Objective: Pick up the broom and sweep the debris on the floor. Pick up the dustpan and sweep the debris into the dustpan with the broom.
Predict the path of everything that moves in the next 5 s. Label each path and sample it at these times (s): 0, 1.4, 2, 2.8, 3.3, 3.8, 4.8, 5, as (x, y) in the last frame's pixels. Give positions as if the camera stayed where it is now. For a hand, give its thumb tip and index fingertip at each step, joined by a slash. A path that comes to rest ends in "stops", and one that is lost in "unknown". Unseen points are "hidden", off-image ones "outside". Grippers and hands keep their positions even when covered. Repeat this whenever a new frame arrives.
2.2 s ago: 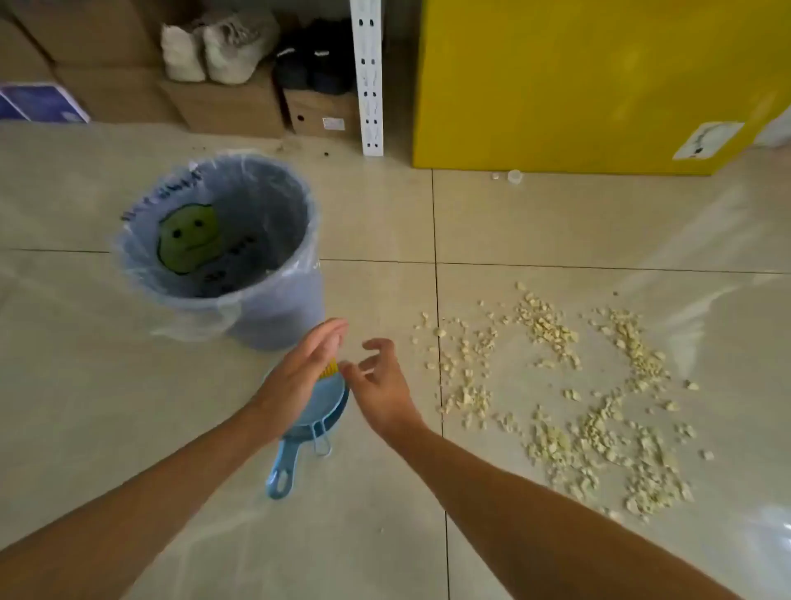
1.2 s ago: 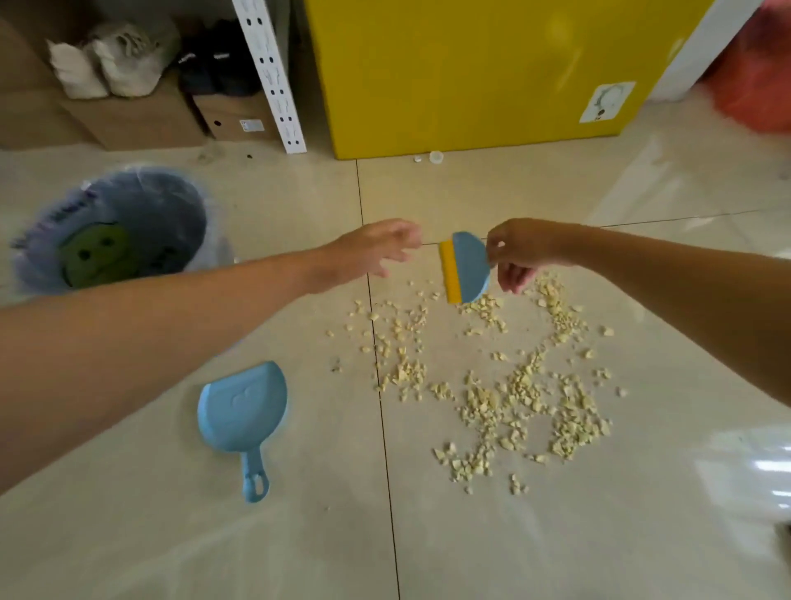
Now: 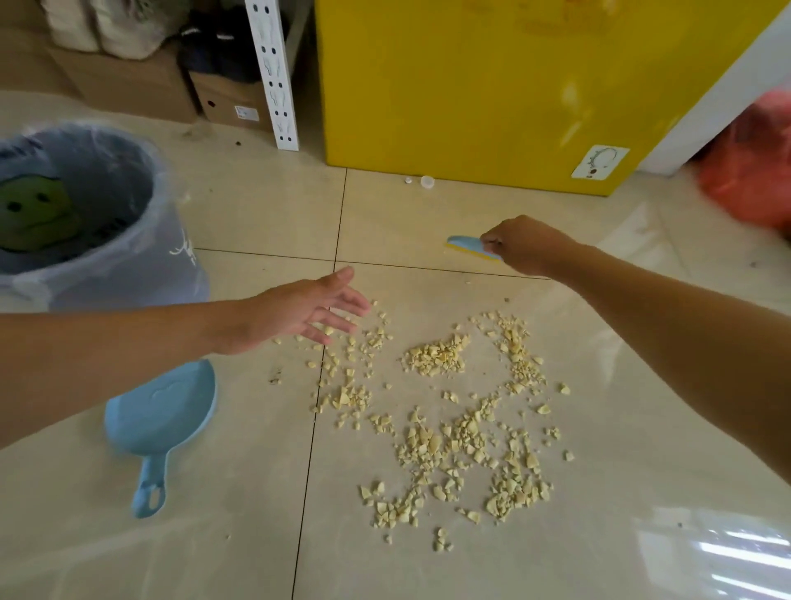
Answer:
small blue hand broom with yellow bristles: (471, 247) (364, 285) (293, 319) (366, 295) (351, 324) (301, 334) (328, 324) (322, 317)
small blue dustpan: (161, 412) (161, 412) (161, 412) (161, 412) (161, 412) (161, 412) (210, 312) (227, 306)
left hand: (351, 271)/(368, 313) (284, 242)/(302, 234) (252, 244)/(271, 239) (317, 245)/(338, 267) (262, 266)/(294, 286) (252, 333)/(234, 333) (183, 332)/(153, 339) (175, 343)/(149, 344)
right hand: (492, 241)/(493, 255) (395, 283)/(384, 275) (318, 301)/(300, 296) (399, 287)/(384, 282) (375, 304)/(361, 306) (327, 318)/(313, 316) (360, 324)/(345, 311) (357, 318)/(348, 300)

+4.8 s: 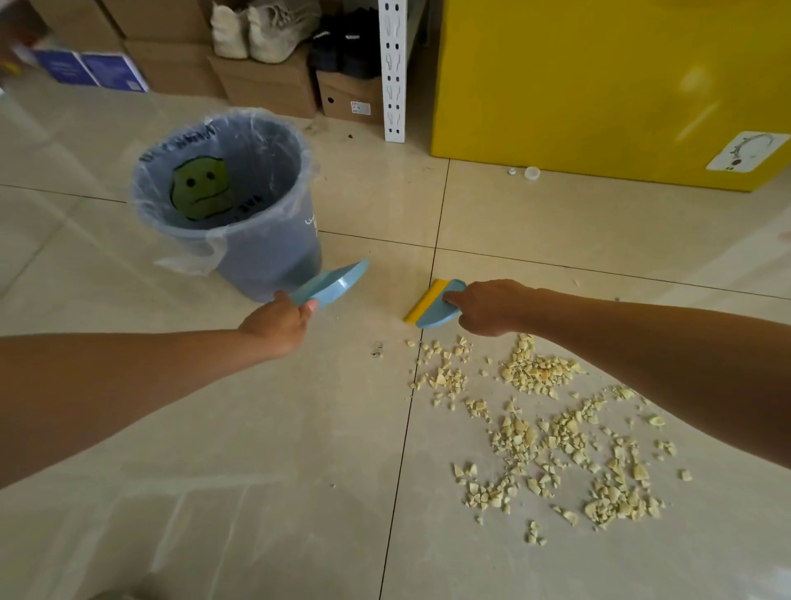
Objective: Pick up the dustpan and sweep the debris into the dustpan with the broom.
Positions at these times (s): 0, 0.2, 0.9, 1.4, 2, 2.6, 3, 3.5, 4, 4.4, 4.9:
small blue hand broom with yellow bristles: (435, 304) (430, 298) (505, 345) (465, 361) (510, 394) (480, 266) (470, 264) (524, 361) (477, 353) (538, 300) (571, 275)
small blue dustpan: (330, 285) (347, 279) (369, 307) (407, 274) (396, 289) (399, 260) (419, 274) (460, 271) (427, 270) (414, 270) (470, 321)
left hand: (311, 299)/(284, 304) (307, 307)/(287, 306) (323, 323)/(311, 321) (360, 292)/(345, 295) (345, 303)/(329, 307) (349, 285)/(330, 292) (367, 311)/(349, 316) (410, 298)/(395, 304) (376, 297)/(357, 303) (363, 291)/(343, 294) (411, 324)/(395, 312)
right hand: (465, 308)/(449, 294) (462, 301)/(452, 285) (533, 337)/(511, 330) (493, 354)/(467, 343) (534, 383)/(518, 383) (514, 267)/(513, 275) (492, 277)/(491, 279) (571, 357)/(556, 363) (510, 340)/(482, 340) (582, 290)/(556, 293) (602, 284)/(602, 288)

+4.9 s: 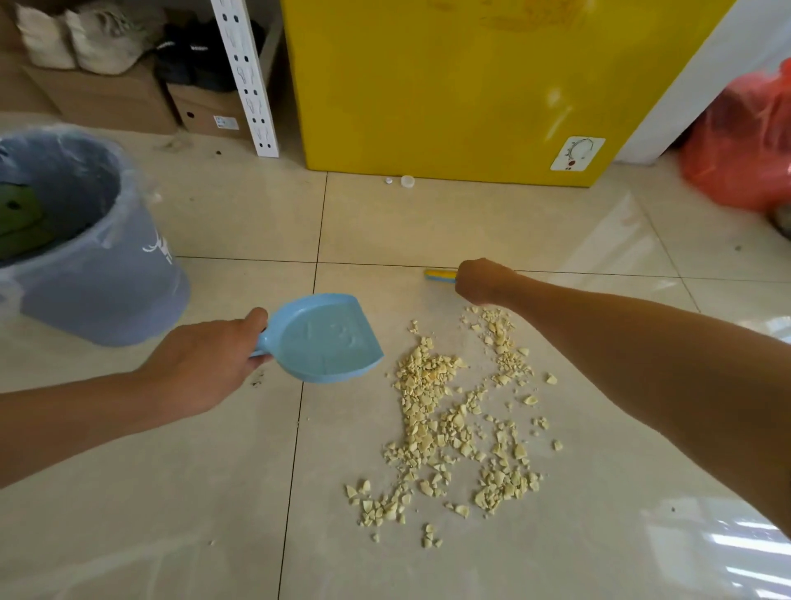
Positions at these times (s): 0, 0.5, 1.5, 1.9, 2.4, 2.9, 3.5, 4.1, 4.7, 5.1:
small blue hand broom with yellow bristles: (441, 275) (425, 366) (466, 333) (491, 341) (525, 355) (493, 385) (578, 417) (544, 423) (522, 469) (490, 441)
small blue dustpan: (320, 338) (340, 334) (360, 386) (385, 398) (370, 399) (388, 404) (399, 403) (400, 410) (396, 424) (372, 419)
pale yellow debris crumbs: (447, 421) (447, 421) (447, 421) (447, 421) (447, 421) (469, 445) (476, 449) (476, 449) (471, 463) (452, 468)
left hand: (271, 348)/(249, 338) (294, 344)/(280, 332) (303, 387)/(297, 371) (326, 378)/(329, 367) (301, 381)/(309, 370) (324, 384)/(329, 373) (336, 380)/(340, 372) (336, 383)/(343, 374) (324, 393)/(338, 384) (302, 389)/(318, 378)
right hand: (467, 281)/(470, 284) (459, 362)/(462, 372) (499, 337)/(505, 347) (518, 336)/(523, 347) (556, 359)/(555, 366) (525, 385)/(528, 394) (599, 416)/(599, 425) (579, 414)/(584, 429) (545, 458)/(538, 469) (514, 435)/(514, 442)

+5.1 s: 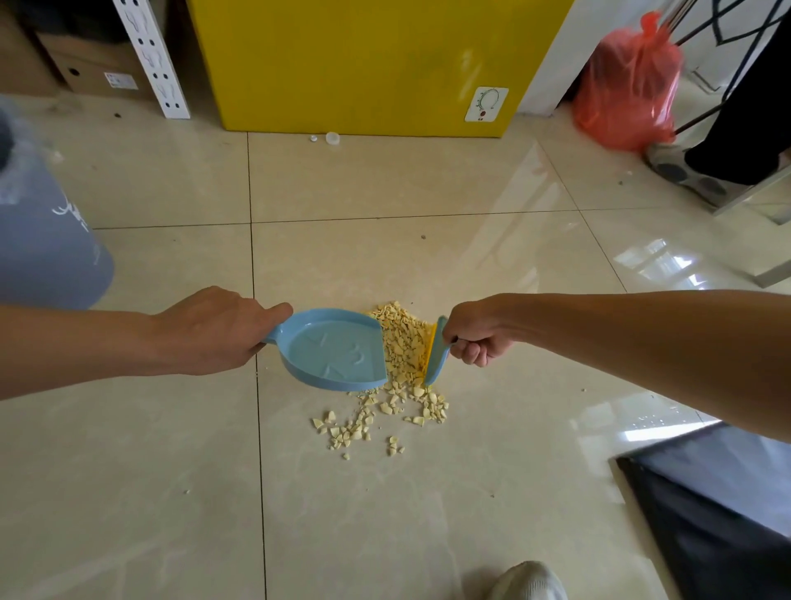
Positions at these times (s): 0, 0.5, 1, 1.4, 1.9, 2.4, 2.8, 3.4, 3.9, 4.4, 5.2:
small blue hand broom with yellow bristles: (435, 351) (399, 371) (328, 457) (395, 358) (402, 474) (425, 353) (382, 389) (463, 316) (467, 349) (454, 318) (410, 337)
small blue dustpan: (329, 349) (318, 337) (273, 367) (280, 367) (296, 358) (295, 369) (288, 358) (291, 376) (297, 370) (294, 345) (332, 349)
pale yellow debris crumbs: (403, 359) (372, 350) (372, 350) (372, 350) (372, 350) (375, 324) (385, 325) (385, 325) (395, 335) (387, 337) (380, 342)
left hand: (258, 330)/(272, 318) (245, 322)/(253, 313) (197, 343)/(213, 332) (206, 341)/(221, 333) (233, 332)/(240, 324) (238, 341)/(245, 336) (231, 330)/(234, 328) (238, 339)/(241, 342) (241, 338)/(244, 340) (252, 353)/(242, 334) (291, 355)/(279, 348)
right hand: (455, 344)/(454, 346) (426, 354)/(433, 350) (340, 433)/(364, 429) (405, 337)/(420, 338) (409, 454)/(409, 444) (431, 336)/(430, 330) (402, 372)/(426, 365) (483, 304)/(498, 304) (473, 336)/(484, 346) (466, 306)/(480, 310) (427, 326)/(431, 335)

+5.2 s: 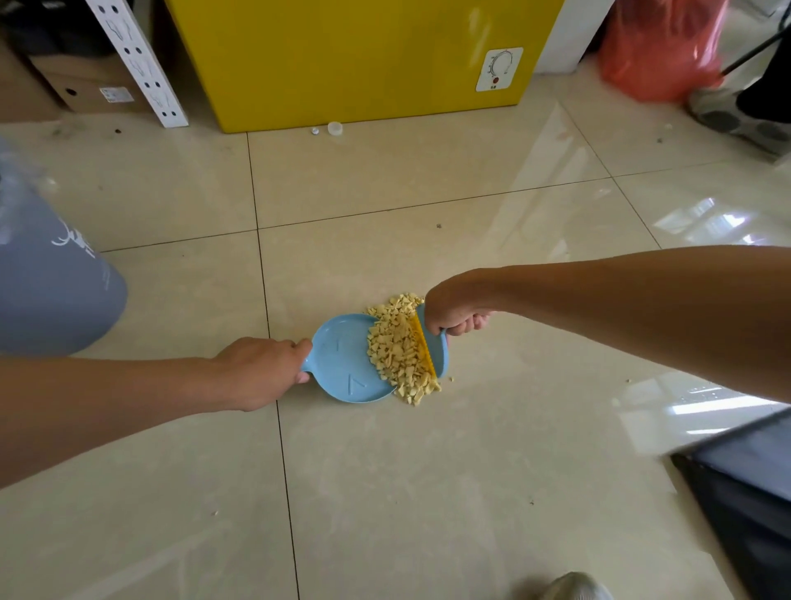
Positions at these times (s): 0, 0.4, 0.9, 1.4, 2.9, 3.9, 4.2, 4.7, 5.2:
small blue hand broom with yellow bristles: (430, 341) (373, 352) (383, 268) (362, 287) (399, 348) (345, 294) (318, 301) (362, 333) (307, 486)
small blue dustpan: (349, 359) (348, 360) (335, 360) (317, 371) (308, 349) (276, 332) (245, 337) (263, 319) (243, 292)
pale yellow debris crumbs: (398, 349) (347, 361) (331, 360) (312, 370) (303, 348) (269, 331) (237, 337) (256, 319) (235, 290)
left hand: (306, 368)/(293, 362) (310, 376)/(295, 364) (290, 378)/(280, 364) (267, 386)/(257, 376) (257, 356)/(248, 349) (212, 339)/(199, 332) (177, 346)/(171, 334) (195, 332)/(186, 320) (169, 317)/(180, 296)
right hand: (448, 327)/(453, 338) (392, 337)/(399, 345) (420, 261)/(421, 268) (391, 272)/(358, 272) (442, 349)/(441, 354) (382, 283)/(379, 286) (347, 293)/(337, 291) (391, 299)/(375, 307) (332, 456)/(346, 457)

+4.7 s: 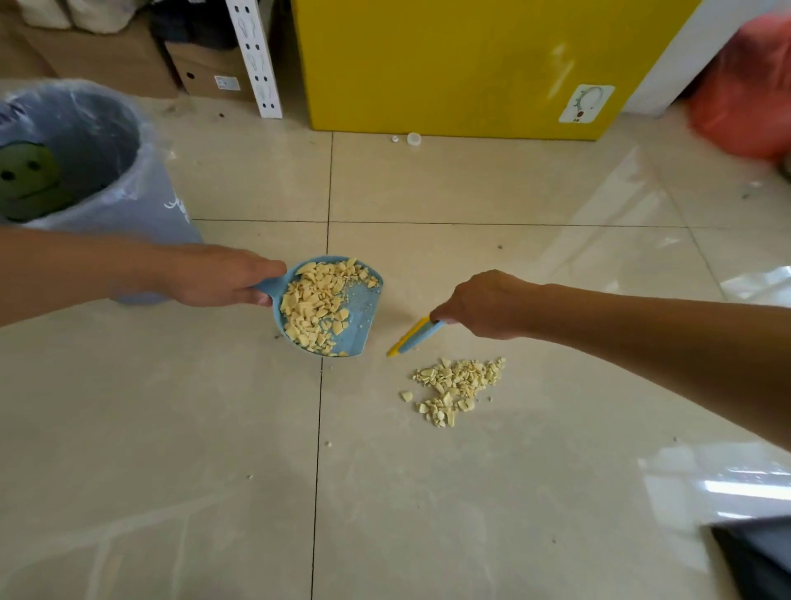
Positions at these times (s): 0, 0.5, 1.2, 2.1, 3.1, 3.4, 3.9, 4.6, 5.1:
small blue hand broom with yellow bristles: (415, 335) (342, 470) (448, 352) (513, 364) (419, 378) (405, 387) (399, 290) (412, 342) (411, 241)
small blue dustpan: (328, 306) (320, 276) (316, 317) (352, 390) (370, 390) (370, 390) (355, 383) (326, 402) (320, 353)
pale yellow debris crumbs: (319, 304) (309, 274) (306, 315) (346, 389) (369, 390) (365, 391) (350, 384) (323, 401) (316, 353)
left hand: (267, 305)/(261, 293) (258, 287)/(263, 270) (257, 311)/(249, 301) (303, 394)/(307, 379) (323, 395)/(322, 377) (325, 396)/(320, 379) (307, 392)/(301, 380) (273, 397)/(277, 385) (264, 365)/(258, 354)
right hand: (450, 309)/(431, 313) (369, 447)/(382, 451) (475, 340)/(483, 351) (512, 344)/(521, 366) (439, 372)/(440, 386) (427, 381)/(430, 395) (434, 289)/(436, 292) (447, 338)/(431, 337) (445, 244)/(438, 245)

